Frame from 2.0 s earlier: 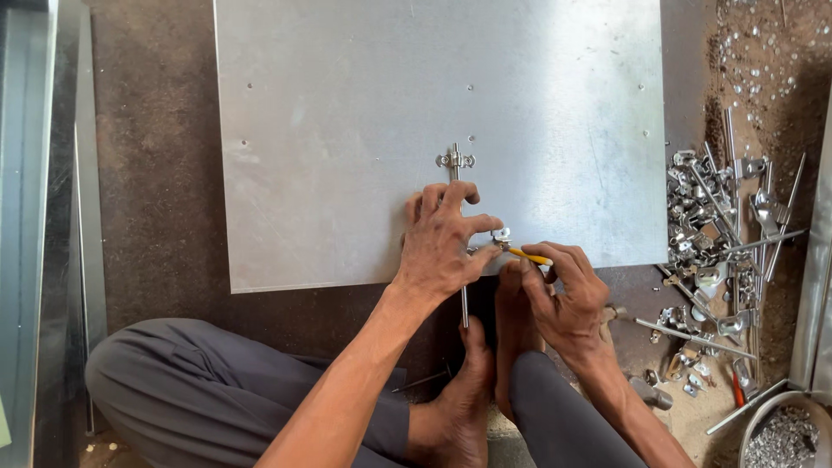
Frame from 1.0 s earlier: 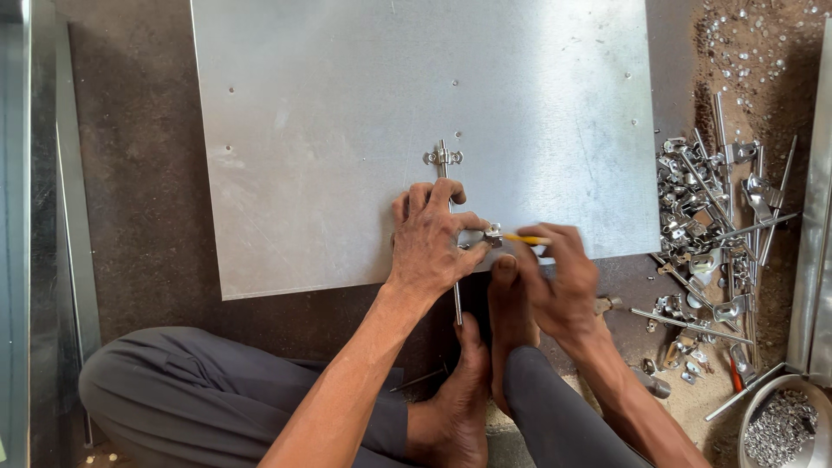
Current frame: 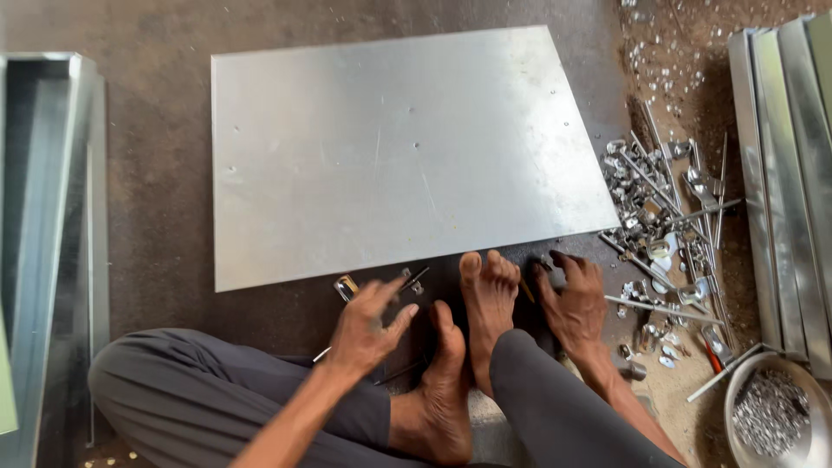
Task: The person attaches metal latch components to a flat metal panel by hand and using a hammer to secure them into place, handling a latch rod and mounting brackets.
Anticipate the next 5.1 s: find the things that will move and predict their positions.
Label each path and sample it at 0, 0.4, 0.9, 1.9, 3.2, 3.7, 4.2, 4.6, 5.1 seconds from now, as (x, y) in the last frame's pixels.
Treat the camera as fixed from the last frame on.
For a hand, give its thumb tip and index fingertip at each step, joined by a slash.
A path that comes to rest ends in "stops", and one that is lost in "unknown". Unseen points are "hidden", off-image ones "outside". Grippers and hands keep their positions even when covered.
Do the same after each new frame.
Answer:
metal panel with green inside: (397, 143) (404, 116) (422, 152) stops
latch rod with hasp: (373, 312) (345, 311) stops
wooden-handled ball-peen hammer: (577, 313) (577, 313) (577, 313) (587, 350) (581, 300) (603, 322) (565, 292) (547, 283) (627, 267)
steel punch: hidden hidden hidden (388, 263) (443, 230) (455, 236) (431, 226) (412, 215) (476, 214)
left hand: (400, 309)/(398, 281) (317, 229)/(332, 244) (358, 271)/(371, 284) (403, 265)/(402, 256) (442, 239)/(446, 223) (449, 241)/(454, 231) (440, 233)/(444, 225) (433, 220)/(438, 207) (478, 220)/(479, 205)
right hand: (545, 269)/(557, 260) (599, 193)/(592, 207) (588, 234)/(581, 243) (603, 384)/(603, 371) (592, 354)/(600, 366) (585, 349)/(589, 356) (586, 349)/(591, 365) (568, 337)/(579, 357) (627, 331)/(622, 354)

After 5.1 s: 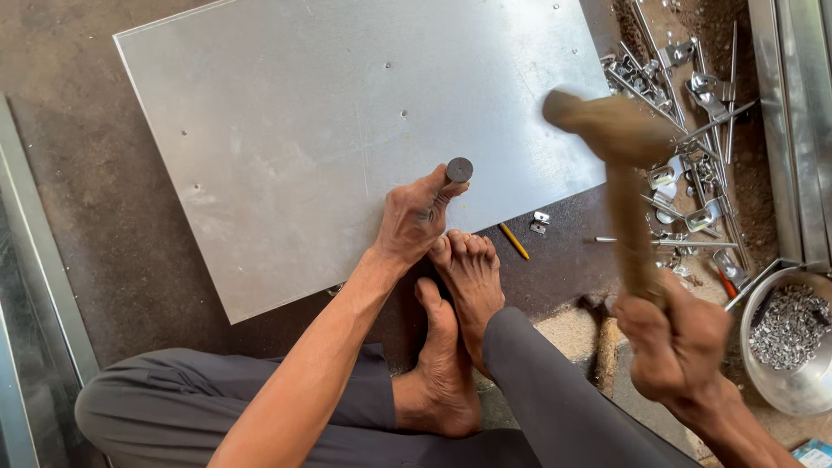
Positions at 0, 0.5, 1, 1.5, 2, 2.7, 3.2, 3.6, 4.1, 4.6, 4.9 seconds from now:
metal panel with green inside: (380, 120) (380, 120) (380, 120) (380, 120) (372, 116) (371, 142) stops
wooden-handled ball-peen hammer: (629, 214) (542, 233) (637, 250) (556, 256) (656, 76) (492, 188) (488, 175) (529, 175) (650, 178) (538, 229) (565, 329)
steel punch: (454, 179) (457, 179) (459, 188) (470, 193) (222, 240) (389, 144) (385, 141) (359, 129) (410, 146) (360, 133) (408, 305)
left hand: (457, 185)/(455, 169) (455, 181)/(455, 172) (464, 199)/(469, 177) (462, 198)/(467, 186) (227, 226)/(228, 224) (377, 143)/(374, 134) (383, 149)/(379, 131) (370, 131)/(373, 123) (404, 149)/(398, 135) (376, 135)/(373, 125) (397, 314)/(390, 315)
right hand: (632, 298)/(629, 318) (591, 295)/(602, 318) (636, 321)/(631, 331) (619, 324)/(613, 334) (600, 166)/(634, 167) (511, 248)/(526, 265) (514, 248)/(527, 266) (529, 252)/(548, 279) (572, 252)/(572, 275) (537, 288)/(546, 294) (431, 292)/(428, 259)

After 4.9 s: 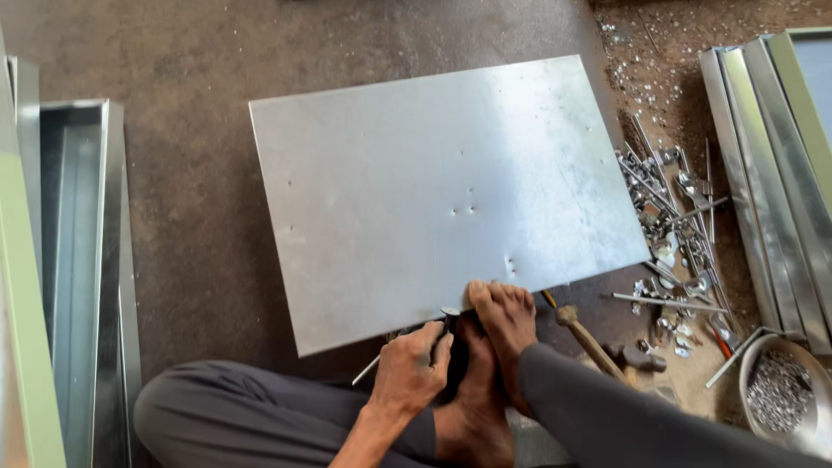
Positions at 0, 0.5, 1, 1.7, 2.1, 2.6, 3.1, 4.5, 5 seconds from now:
metal panel with green inside: (445, 192) (460, 182) (434, 160) stops
latch rod with hasp: (380, 356) (380, 356) (380, 356) (360, 343) (346, 334) stops
steel punch: (446, 335) (447, 379) stops
small metal guide bracket: hidden hidden hidden (315, 373) (269, 375) (494, 309) (492, 279) (466, 248) (459, 238)
left hand: (450, 334)/(441, 336) (395, 313)/(399, 311) (408, 371)/(398, 328) (316, 387)/(305, 344) (271, 386)/(262, 353) (492, 326)/(490, 312) (497, 298)/(496, 282) (454, 246)/(448, 243) (452, 291)/(452, 290)
right hand: (469, 323)/(471, 290) (570, 277)/(566, 265) (588, 262)/(590, 249) (594, 241)/(597, 244) (588, 248)/(590, 241) (592, 244)/(592, 238) (510, 293)/(509, 287) (480, 243)/(477, 235) (474, 259)/(466, 224)

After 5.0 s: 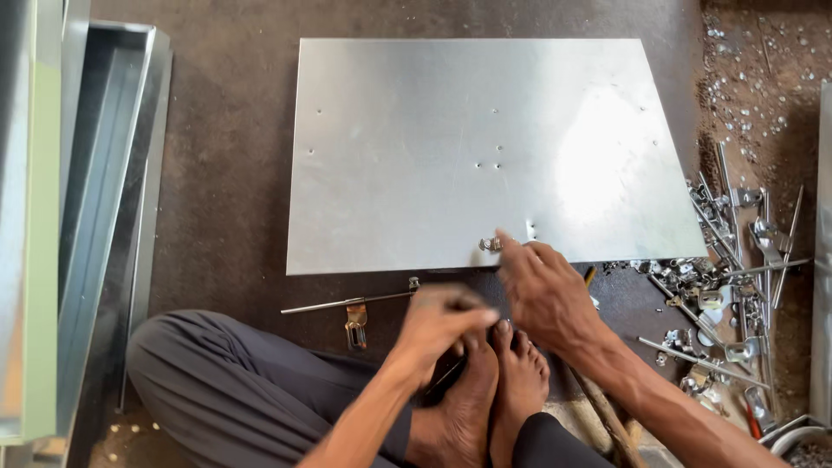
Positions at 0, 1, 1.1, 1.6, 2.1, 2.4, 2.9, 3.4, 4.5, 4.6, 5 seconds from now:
metal panel with green inside: (481, 147) (458, 173) (440, 169) (427, 140) (413, 119) (436, 175) (420, 167) (419, 147) (435, 151) (428, 146) (449, 165)
wooden-handled ball-peen hammer: (601, 409) (601, 409) (601, 409) (601, 409) (601, 409) (601, 409) (601, 409) (577, 367) (544, 291) (655, 366) (607, 207)
rectangular steel anvil block: hidden hidden hidden (481, 285) (482, 223) hidden hidden hidden hidden hidden hidden
left hand: (470, 298)/(470, 296) (422, 268)/(424, 256) (412, 270)/(417, 257) (436, 222)/(444, 223) (428, 203)/(426, 209) (456, 283)/(446, 288) (452, 289)/(450, 279) (446, 265)/(436, 246) (455, 266)/(437, 238) (453, 264)/(437, 238) (426, 250)/(433, 247)
right hand: (501, 270)/(500, 232) (531, 230)/(528, 226) (514, 250)/(503, 245) (486, 272)/(490, 243) (471, 219)/(491, 209) (570, 266)/(569, 269) (564, 311)/(568, 306) (593, 420)/(598, 401) (552, 340)/(546, 339) (583, 346)/(574, 344) (556, 279)/(568, 281)

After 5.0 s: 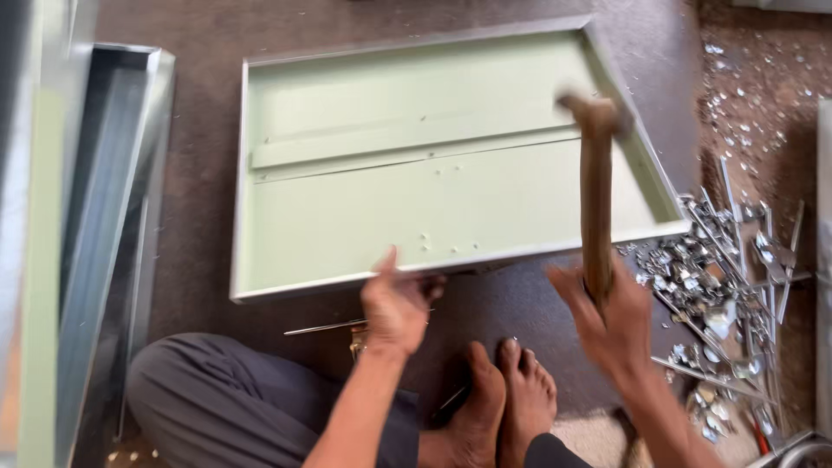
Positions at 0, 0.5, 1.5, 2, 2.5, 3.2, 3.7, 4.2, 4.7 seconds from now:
metal panel with green inside: (435, 162) (448, 128) (467, 109) (475, 114) (488, 127) stops
wooden-handled ball-peen hammer: (595, 202) (608, 159) (555, 266) (581, 303) (572, 348) stops
small metal latch staple: (589, 303) (589, 303) (589, 303) (589, 303) (565, 293) (528, 279) (529, 260) (534, 274) (535, 293)
left hand: (417, 252)/(424, 248) (473, 240)/(470, 247) (467, 242)/(442, 214) (473, 244)/(435, 225) (594, 308)/(597, 314) (532, 288)/(527, 271) (529, 273)/(528, 265) (529, 283)/(531, 278) (534, 290)/(538, 285)
right hand: (553, 273)/(566, 274) (564, 221)/(580, 221) (588, 324)/(584, 331) (583, 353)/(584, 362) (626, 295)/(631, 283) (581, 259)/(576, 246) (551, 281)/(550, 268) (549, 290)/(548, 282) (546, 303)/(546, 284)

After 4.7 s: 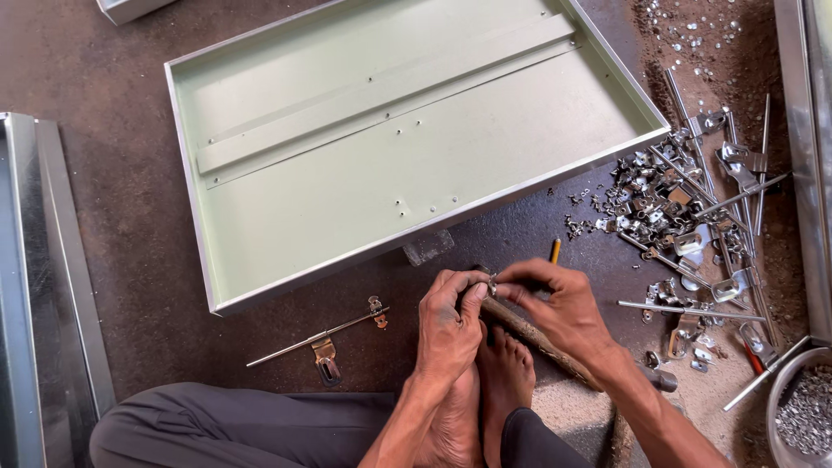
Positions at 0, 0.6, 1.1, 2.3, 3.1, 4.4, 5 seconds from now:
metal panel with green inside: (397, 127) (382, 103) outside (411, 133) (412, 170) (431, 161) (433, 156)
wooden-handled ball-peen hammer: (539, 343) (539, 343) (539, 343) (539, 343) (539, 343) (500, 287) (529, 294)
small metal latch staple: (490, 285) (436, 219) outside hidden hidden hidden hidden
left hand: (482, 283)/(486, 277) (355, 190)/(380, 158) outside (384, 235)/(388, 227) (430, 298)/(412, 270) (431, 294)/(418, 272) (429, 295)/(421, 277)
right hand: (500, 293)/(498, 274) (457, 233)/(457, 212) outside (455, 215)/(455, 220) (517, 269)/(535, 254) (542, 338)/(550, 354) (557, 370)/(557, 359)

